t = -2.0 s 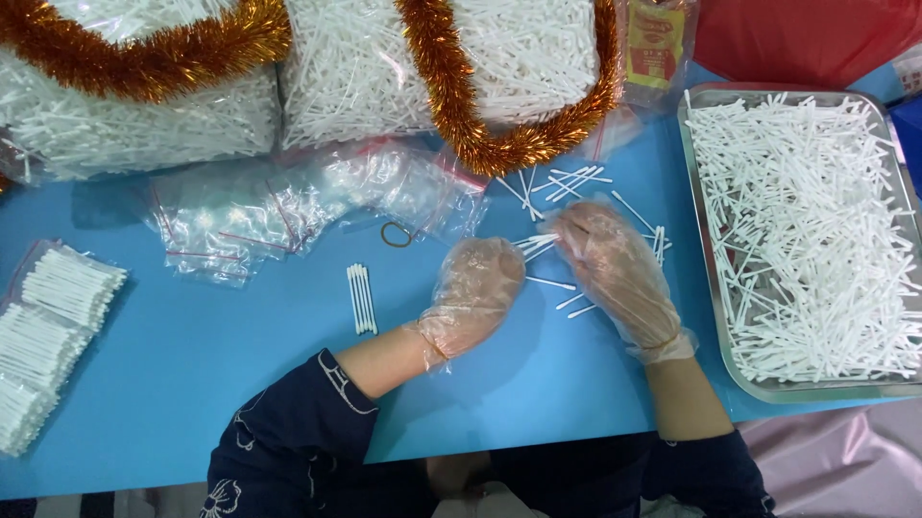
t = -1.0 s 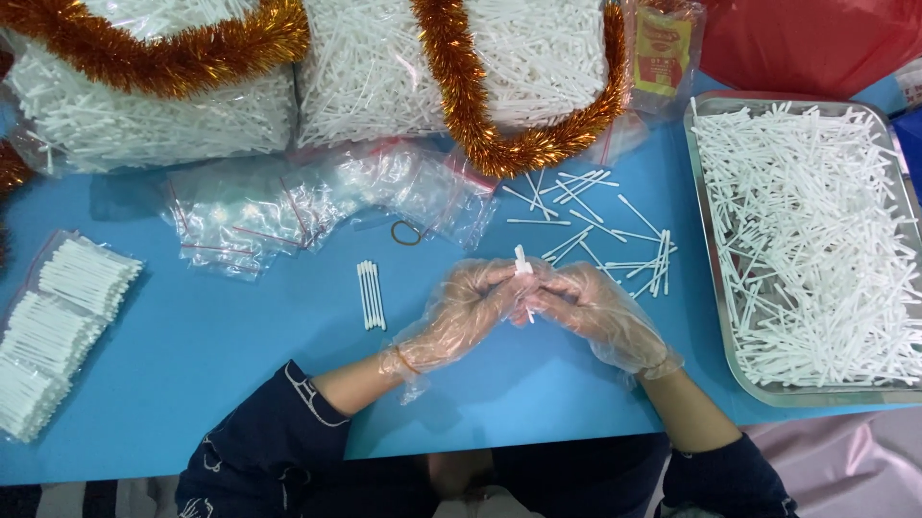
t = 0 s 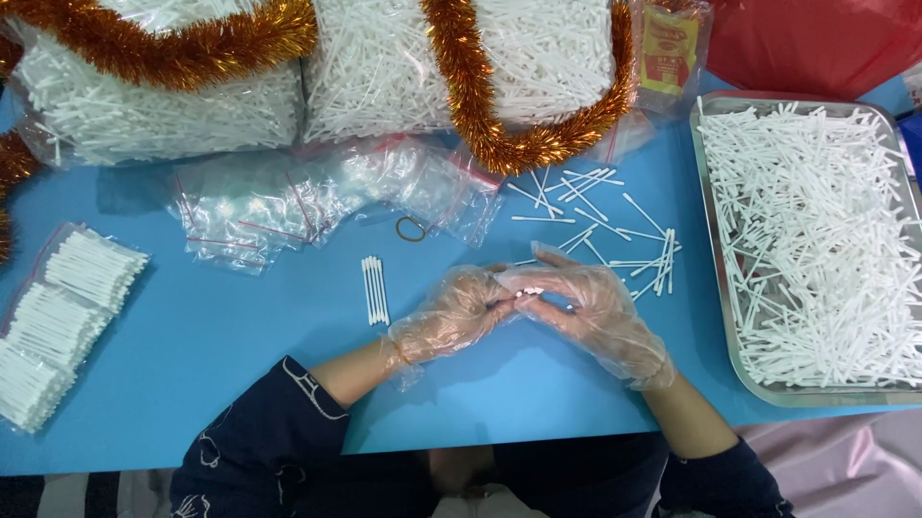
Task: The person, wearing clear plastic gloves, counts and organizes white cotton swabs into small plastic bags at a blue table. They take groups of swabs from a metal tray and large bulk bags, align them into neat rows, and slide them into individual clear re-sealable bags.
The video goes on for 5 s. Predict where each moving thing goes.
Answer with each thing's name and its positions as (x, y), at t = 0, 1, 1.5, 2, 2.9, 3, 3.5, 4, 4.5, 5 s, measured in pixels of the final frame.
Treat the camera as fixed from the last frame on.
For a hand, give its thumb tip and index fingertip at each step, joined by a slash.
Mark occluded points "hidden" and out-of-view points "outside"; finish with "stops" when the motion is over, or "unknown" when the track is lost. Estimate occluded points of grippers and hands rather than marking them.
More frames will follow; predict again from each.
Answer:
bunch of white cotton swabs: (529, 292) (505, 310) (413, 282) (404, 288) (388, 282) stops
left hand: (529, 290)/(535, 286) (486, 328)/(489, 324) (352, 326)/(335, 273) (366, 326)/(333, 257) (347, 313)/(332, 265) (340, 294)/(325, 249) (502, 301)/(512, 252) (521, 244)/(525, 237) (506, 253)/(511, 247) (514, 256)/(525, 259)
right hand: (516, 304)/(504, 283) (483, 327)/(470, 311) (370, 273)/(358, 258) (357, 276)/(363, 247) (365, 319)/(360, 268) (367, 309)/(360, 265) (543, 236)/(552, 192) (557, 231)/(556, 212) (574, 239)/(567, 234) (553, 257)/(551, 249)

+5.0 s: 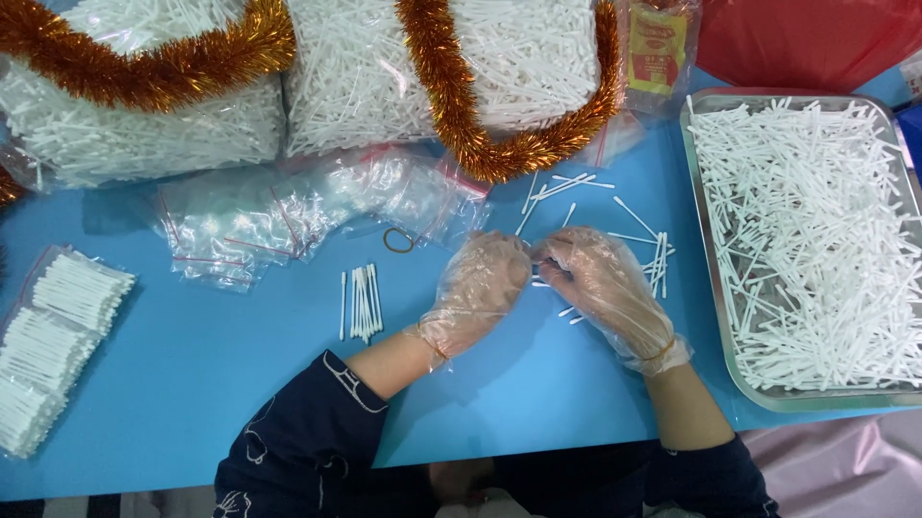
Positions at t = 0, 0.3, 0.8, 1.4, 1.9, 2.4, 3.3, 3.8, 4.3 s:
bunch of white cotton swabs: (534, 259) (537, 257) (533, 254) (505, 247) (512, 248) (514, 247) (516, 259) (522, 259) (526, 269)
left hand: (500, 266)/(511, 268) (500, 264)/(509, 266) (497, 270)/(504, 262) (518, 263)/(530, 272) (513, 262)/(525, 265) (484, 276)/(503, 259) (487, 269)/(515, 271) (479, 284)/(494, 272) (481, 279)/(488, 263)
right hand: (537, 268)/(535, 260) (537, 266)/(537, 254) (537, 261)/(541, 252) (574, 234)/(564, 202) (547, 255)/(554, 195) (512, 260)/(527, 231) (504, 272)/(496, 256) (530, 252)/(517, 239) (525, 267)/(524, 259)

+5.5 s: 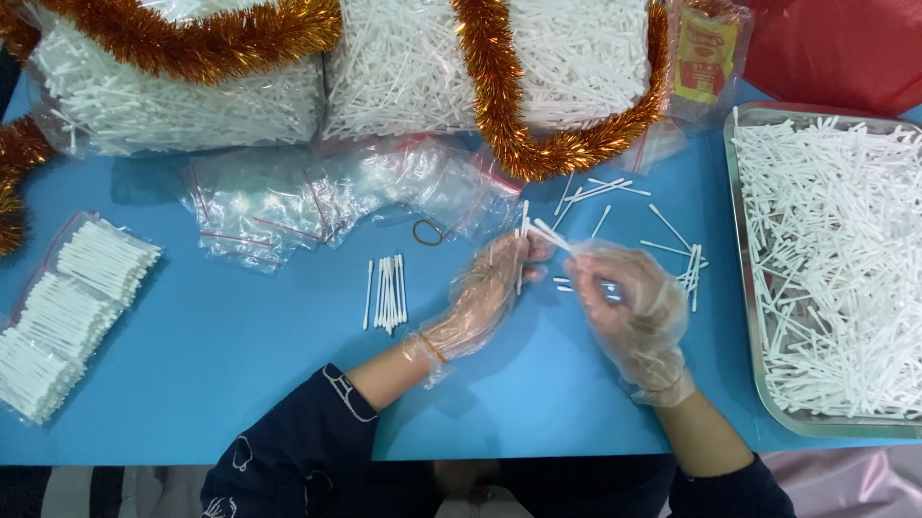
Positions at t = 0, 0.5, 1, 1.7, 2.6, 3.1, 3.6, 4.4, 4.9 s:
bunch of white cotton swabs: (523, 245) (535, 247) (532, 275) (527, 322) (401, 276) (383, 288) (405, 287) stops
left hand: (533, 229)/(552, 235) (543, 256)/(565, 259) (536, 276)/(541, 281) (532, 335)/(518, 358) (350, 274)/(348, 257) (349, 292)/(343, 268) (352, 307)/(344, 268) (425, 310)/(418, 304) (591, 320)/(589, 229)
right hand: (572, 266)/(580, 265) (563, 293)/(565, 274) (539, 285)/(523, 250) (516, 324)/(502, 281) (380, 265)/(372, 247) (357, 266)/(356, 239) (418, 292)/(407, 271) (436, 277)/(435, 258) (647, 266)/(633, 195)

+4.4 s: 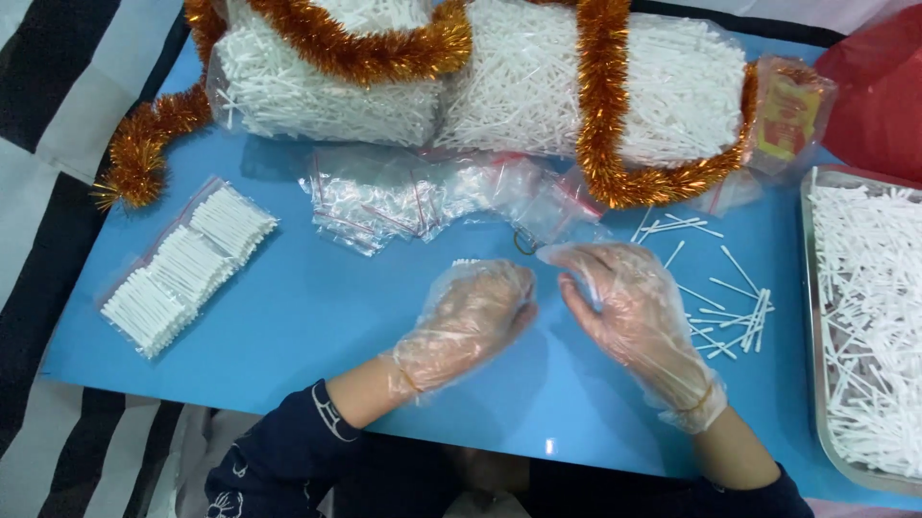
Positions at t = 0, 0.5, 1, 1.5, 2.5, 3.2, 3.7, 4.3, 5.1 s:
bunch of white cotton swabs: hidden hidden hidden (681, 272) (664, 277) (684, 258) (687, 283) (725, 269) (720, 289)
left hand: (533, 305)/(524, 300) (671, 342)/(678, 258) (675, 326)/(681, 258) (647, 270)/(650, 260) (630, 271)/(630, 286) (646, 262)/(650, 251) (653, 285)/(654, 286) (704, 271)/(680, 273) (719, 295)/(731, 318)
right hand: (549, 277)/(550, 260) (728, 301)/(720, 234) (701, 262)/(685, 225) (683, 280)/(685, 273) (667, 290)/(685, 293) (693, 272)/(696, 275) (680, 295)/(693, 259) (714, 283)/(750, 220) (724, 283)/(707, 258)

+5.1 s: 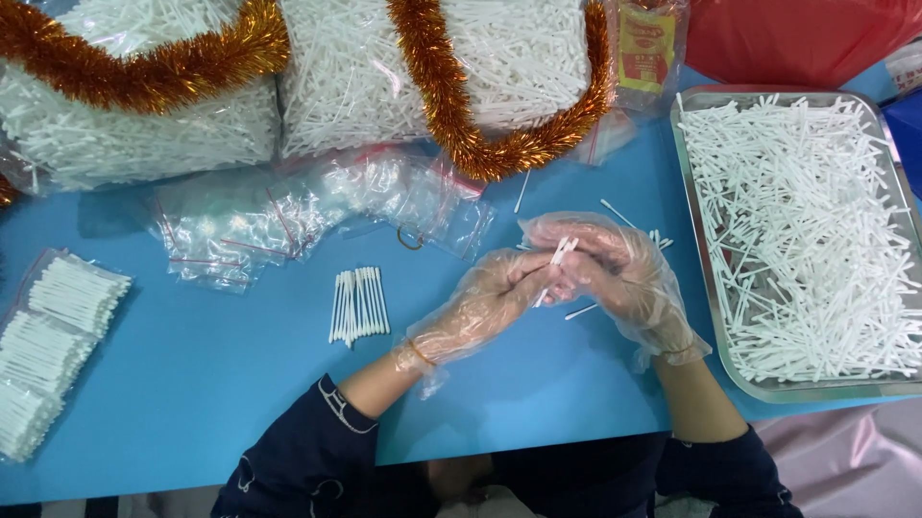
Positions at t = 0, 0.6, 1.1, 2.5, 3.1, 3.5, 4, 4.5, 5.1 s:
bunch of white cotton swabs: (558, 262) (541, 265) (533, 276) (525, 256) hidden hidden hidden (540, 271) (498, 240)
left hand: (558, 269)/(573, 289) (535, 278)/(549, 280) (531, 277)/(546, 280) (524, 246)/(533, 234) (527, 255)/(531, 227) (527, 254)/(531, 216) (533, 255)/(538, 203) (512, 283)/(525, 220) (505, 276)/(538, 245)
right hand: (557, 255)/(541, 231) (531, 274)/(522, 232) (529, 260)/(522, 253) (521, 256)/(512, 250) (516, 274)/(510, 254) (495, 281)/(489, 245) (506, 290)/(503, 221) (525, 265)/(524, 231) (551, 287)/(548, 273)

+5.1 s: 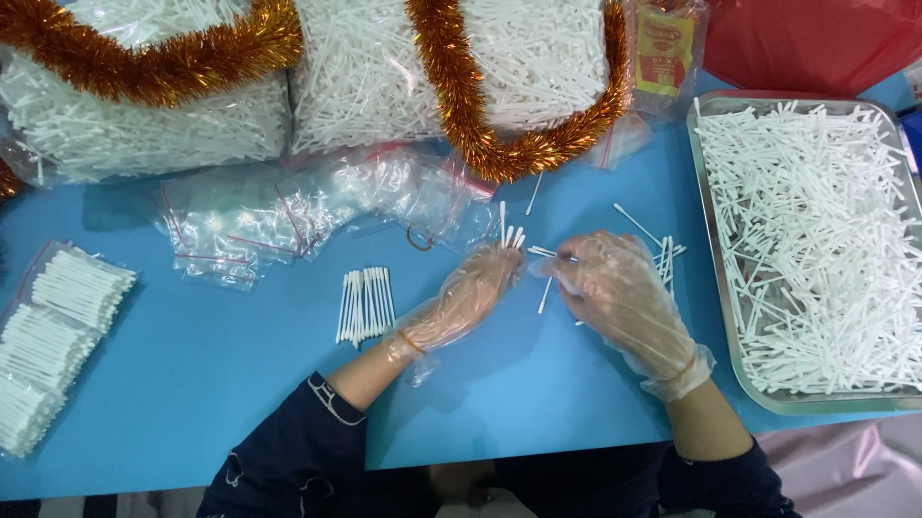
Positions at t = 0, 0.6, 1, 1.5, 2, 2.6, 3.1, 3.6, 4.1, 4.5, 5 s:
bunch of white cotton swabs: (511, 239) (524, 244) (510, 250) (497, 238) hidden hidden (448, 251) (436, 245) (466, 266) hidden hidden
single white cotton swab: hidden hidden hidden hidden (514, 391) (514, 391) (514, 391) (494, 289) hidden hidden hidden
left hand: (517, 275)/(552, 245) (504, 283)/(538, 271) (511, 278)/(532, 270) (480, 260)/(499, 248) (532, 364)/(545, 340) (507, 308)/(517, 303) (457, 289)/(479, 258) (456, 273)/(481, 244) (471, 282)/(479, 262) (494, 288)/(503, 268) (499, 319)/(494, 296)
right hand: (562, 288)/(560, 274) (535, 274)/(544, 287) (541, 275)/(558, 271) (543, 257)/(534, 236) (459, 353)/(437, 346) (474, 392)/(459, 357) (513, 357)/(499, 355) (508, 317)/(517, 314) (490, 313)/(502, 296) (481, 369)/(462, 344) (455, 339)/(427, 313)

